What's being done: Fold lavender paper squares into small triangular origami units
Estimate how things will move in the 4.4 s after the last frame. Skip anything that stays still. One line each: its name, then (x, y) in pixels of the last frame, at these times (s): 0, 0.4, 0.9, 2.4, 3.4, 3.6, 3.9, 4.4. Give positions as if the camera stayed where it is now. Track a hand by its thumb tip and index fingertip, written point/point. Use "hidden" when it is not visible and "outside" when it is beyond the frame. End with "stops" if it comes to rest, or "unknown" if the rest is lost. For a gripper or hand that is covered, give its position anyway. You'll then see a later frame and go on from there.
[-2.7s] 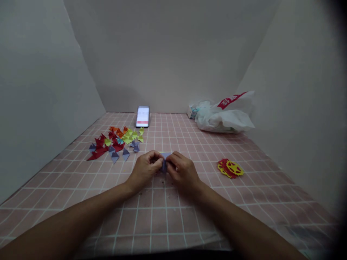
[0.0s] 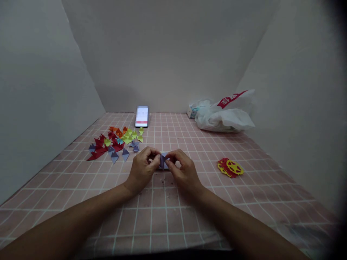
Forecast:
left hand: (159, 155)/(160, 157) (161, 160)/(163, 162) (161, 160)/(163, 162) (164, 161)/(168, 158) (158, 156)/(159, 156) (158, 157)/(161, 158) (165, 164)/(169, 164) (162, 161)/(166, 163)

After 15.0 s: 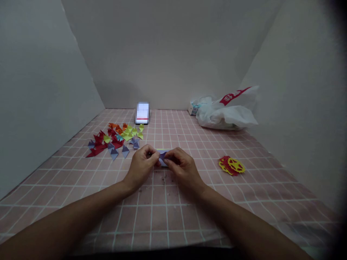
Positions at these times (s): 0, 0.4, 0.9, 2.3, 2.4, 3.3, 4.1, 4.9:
left hand: (160, 153)/(157, 156) (162, 155)/(158, 157) (164, 159)/(159, 163) (168, 160)/(165, 158) (168, 157)/(165, 158) (168, 159)/(163, 160) (167, 158)/(163, 162) (167, 155)/(164, 162)
right hand: (166, 160)/(165, 160) (168, 158)/(170, 160) (168, 154)/(172, 151) (167, 156)/(168, 156) (166, 157)/(169, 157) (166, 157)/(168, 158) stops

